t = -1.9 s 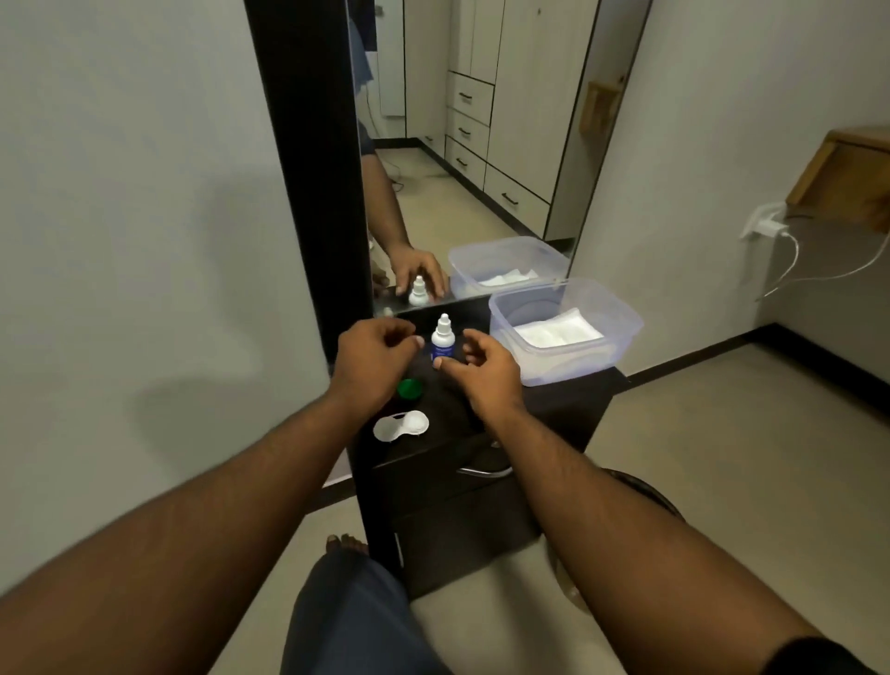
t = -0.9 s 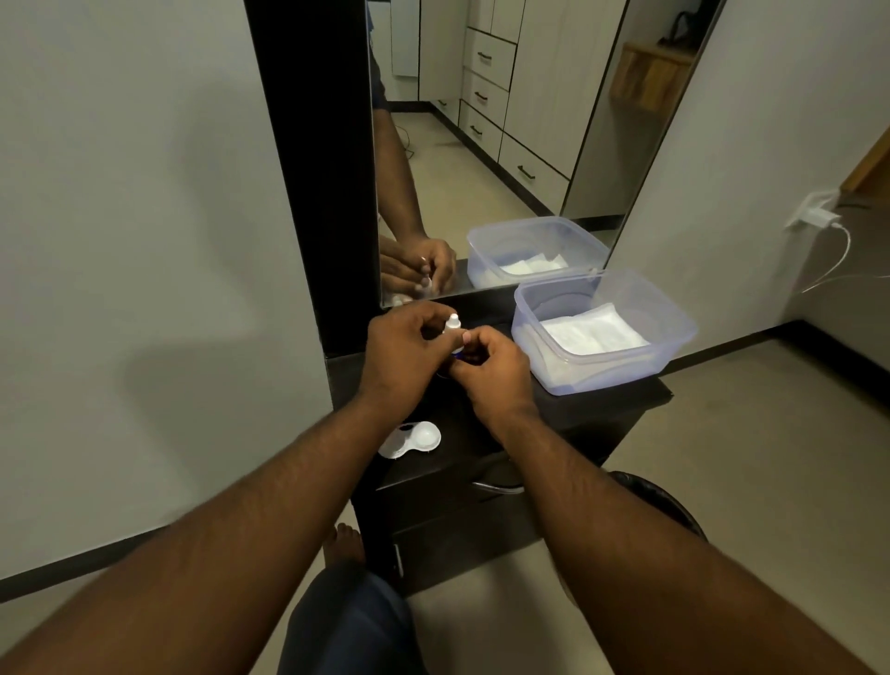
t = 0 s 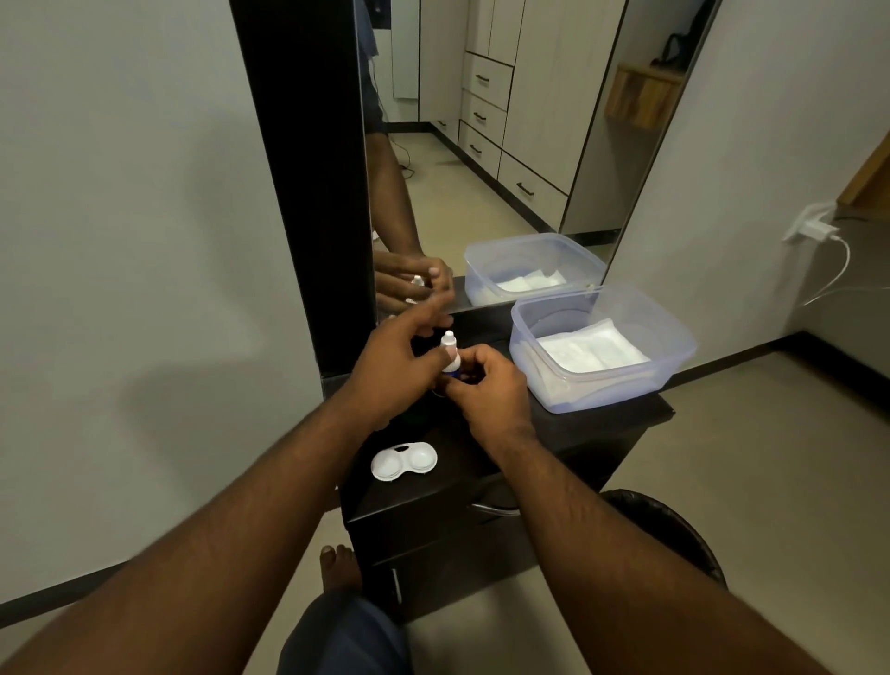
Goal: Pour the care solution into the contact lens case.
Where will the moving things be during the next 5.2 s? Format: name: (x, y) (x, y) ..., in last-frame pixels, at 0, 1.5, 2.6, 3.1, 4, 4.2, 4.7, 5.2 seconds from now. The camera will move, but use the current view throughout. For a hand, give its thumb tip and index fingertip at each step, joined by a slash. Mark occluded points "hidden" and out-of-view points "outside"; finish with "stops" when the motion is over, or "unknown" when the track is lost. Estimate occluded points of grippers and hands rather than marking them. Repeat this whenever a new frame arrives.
white solution bottle with blue label: (451, 363) (476, 373) (418, 404) (422, 406) (421, 401) (428, 392) (424, 405) (423, 405)
small white bottle cap: (448, 341) (386, 387) stops
left hand: (456, 345)/(453, 291) (408, 490)/(386, 427) (402, 479)/(384, 443) stops
right hand: (433, 378)/(446, 361) (451, 384)/(460, 338) (418, 416)/(412, 386) (404, 427)/(416, 396) (409, 409)/(416, 384) (426, 389)/(421, 372) (405, 425)/(424, 398) (406, 417)/(423, 398)

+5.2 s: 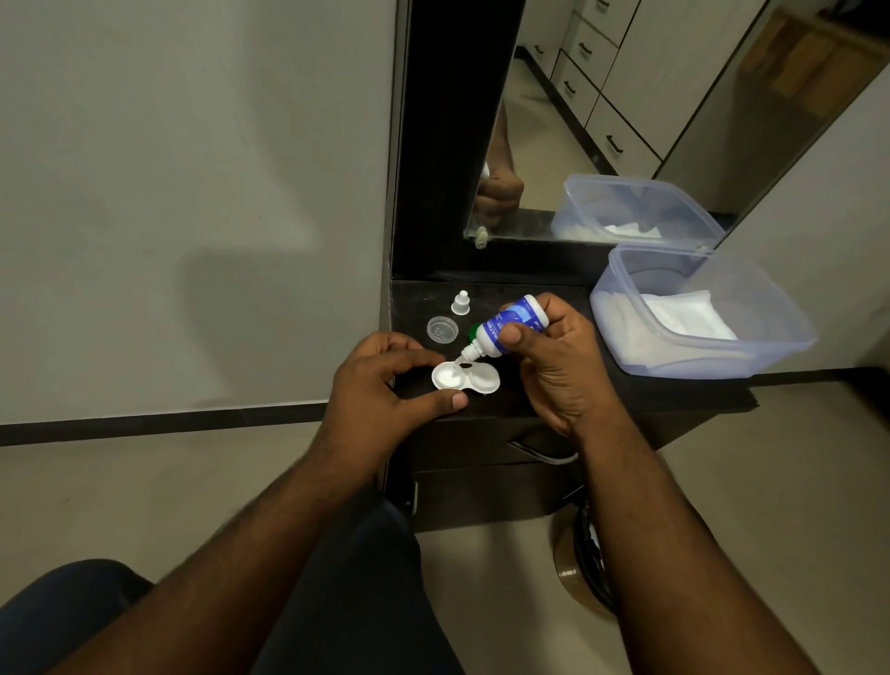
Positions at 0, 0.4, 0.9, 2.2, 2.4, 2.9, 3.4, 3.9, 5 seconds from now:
white solution bottle with blue label: (510, 326) (510, 327) (530, 310) (507, 326) (507, 327) (506, 326) (503, 330) (510, 319) (549, 312)
right hand: (490, 333)/(508, 320) (490, 334)/(509, 320) (539, 300)/(520, 291) (494, 334)/(504, 319) (494, 332)/(503, 318) (492, 333)/(501, 318) (490, 338)/(498, 322) (489, 325)/(502, 306) (557, 309)/(530, 296)

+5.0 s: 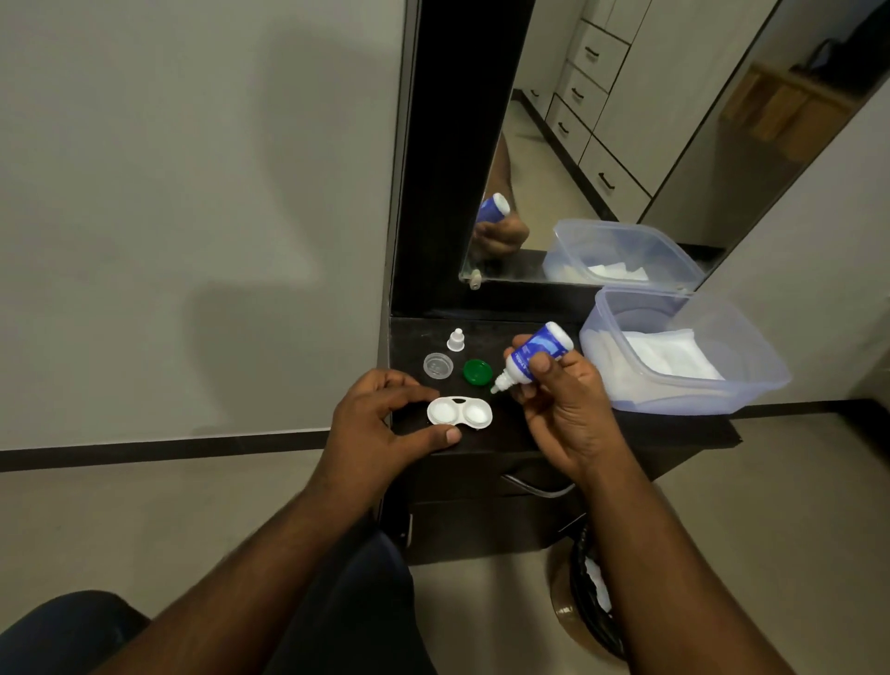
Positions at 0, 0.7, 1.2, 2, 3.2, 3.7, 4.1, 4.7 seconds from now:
left hand: (457, 430)/(446, 392) (457, 429)/(445, 392) (457, 430)/(445, 392) (457, 430)/(445, 393) (457, 430)/(446, 392) (457, 430)/(445, 392) (461, 421)/(443, 374) (466, 340)/(460, 331)
right hand: (542, 353)/(520, 336) (515, 357)/(497, 349) (511, 356)/(499, 351) (532, 363)/(525, 336) (507, 368)/(515, 342) (506, 376)/(511, 353) (528, 353)/(531, 343) (518, 357)/(536, 331)

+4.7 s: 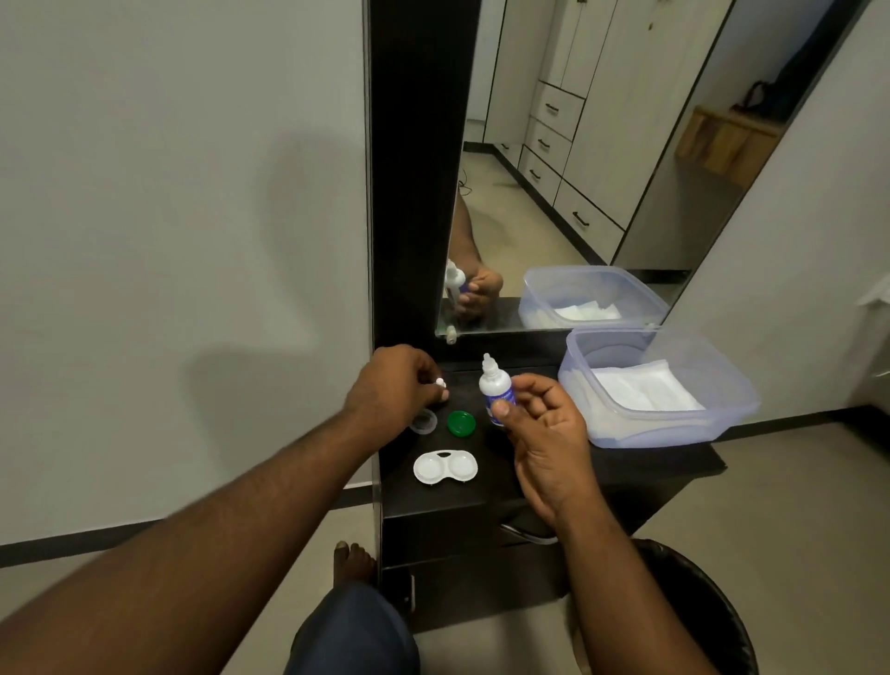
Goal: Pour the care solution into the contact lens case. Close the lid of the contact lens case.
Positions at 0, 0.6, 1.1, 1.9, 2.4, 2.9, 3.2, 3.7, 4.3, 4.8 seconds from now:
white solution bottle with blue label: (498, 395) (489, 403) (487, 404) (493, 404) (494, 403) (502, 409) (499, 407) (513, 381) (498, 383) (498, 383)
small white bottle cap: (441, 384) (483, 358) (483, 362) (487, 356) (484, 358) (497, 362) (506, 371) (527, 352) (506, 356) (506, 356)
clear lens case lid: (423, 422) (423, 422) (423, 422) (423, 422) (423, 422) (423, 422) (423, 422) (423, 422) (424, 422) (415, 449)
left hand: (447, 394)/(441, 385) (493, 357)/(490, 333) (486, 344)/(494, 333) (503, 363)/(480, 318) (504, 353)/(491, 361) (503, 353)/(510, 351) (513, 366)/(520, 361) (448, 416)/(447, 395) (432, 424)/(452, 399) (428, 466)/(417, 441)
right hand: (493, 408)/(509, 380) (483, 413)/(491, 383) (489, 407)/(488, 384) (495, 407)/(493, 382) (496, 397)/(490, 379) (502, 394)/(489, 396) (472, 425)/(482, 395) (502, 391)/(521, 358) (483, 434)/(484, 418) (458, 485)/(456, 435)

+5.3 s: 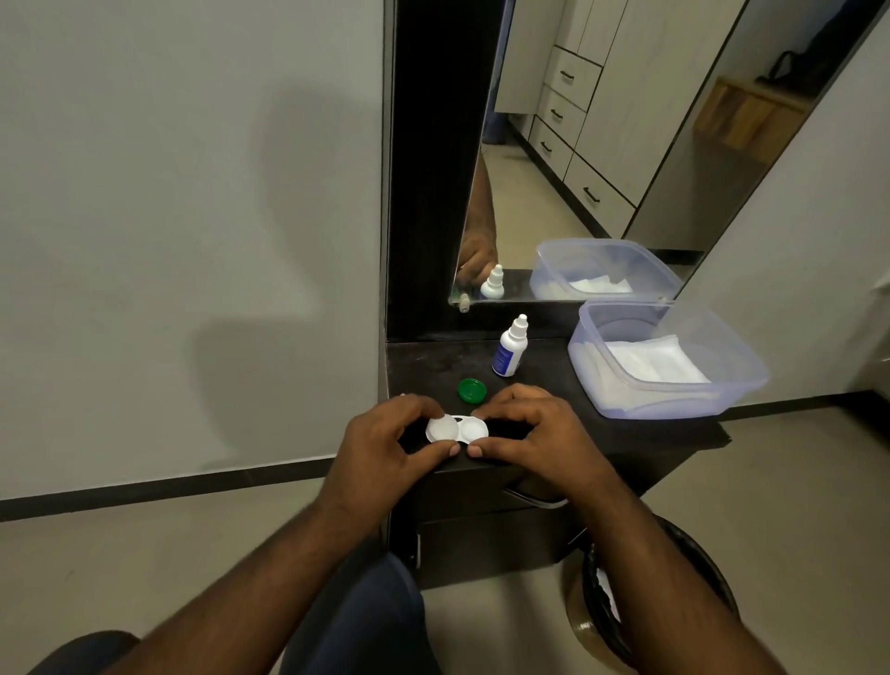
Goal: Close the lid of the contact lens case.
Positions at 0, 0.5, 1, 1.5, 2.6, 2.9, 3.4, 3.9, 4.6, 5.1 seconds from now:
green lens case lid: (473, 391) (473, 391) (473, 391) (473, 391) (473, 391) (473, 391) (510, 425) (478, 421) (472, 426) (473, 427)
left hand: (460, 450)/(445, 425) (451, 449)/(446, 424) (462, 451)/(435, 429) (428, 441)/(439, 421) (455, 448)/(446, 429) stops
right hand: (468, 450)/(466, 415) (470, 447)/(464, 414) (470, 447)/(465, 414) (469, 447)/(466, 414) (470, 451)/(465, 416) (495, 405)/(472, 377) (509, 437)/(494, 409) (480, 443)/(469, 404) (476, 447)/(466, 410) (474, 450)/(467, 398)

